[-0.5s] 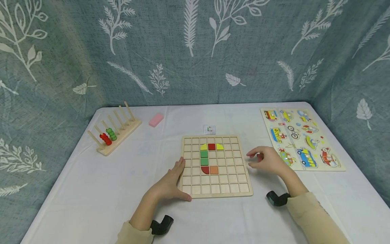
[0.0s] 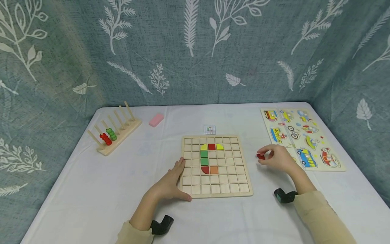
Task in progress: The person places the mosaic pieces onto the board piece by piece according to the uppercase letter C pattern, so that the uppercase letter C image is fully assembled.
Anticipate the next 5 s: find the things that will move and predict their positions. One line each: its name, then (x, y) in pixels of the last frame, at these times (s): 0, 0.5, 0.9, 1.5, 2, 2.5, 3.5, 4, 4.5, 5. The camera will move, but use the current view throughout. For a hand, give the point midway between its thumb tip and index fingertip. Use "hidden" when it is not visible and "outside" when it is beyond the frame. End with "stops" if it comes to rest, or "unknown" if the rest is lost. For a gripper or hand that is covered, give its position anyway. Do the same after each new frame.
red quarter-circle mosaic piece: (261, 157) (260, 156) (260, 156) (261, 156) (261, 156) (256, 157) (239, 165) (229, 168) (224, 168) (223, 168)
right hand: (249, 156) (252, 155) (251, 155) (251, 156) (252, 156) (247, 158) (231, 166) (222, 169) (216, 169) (216, 170)

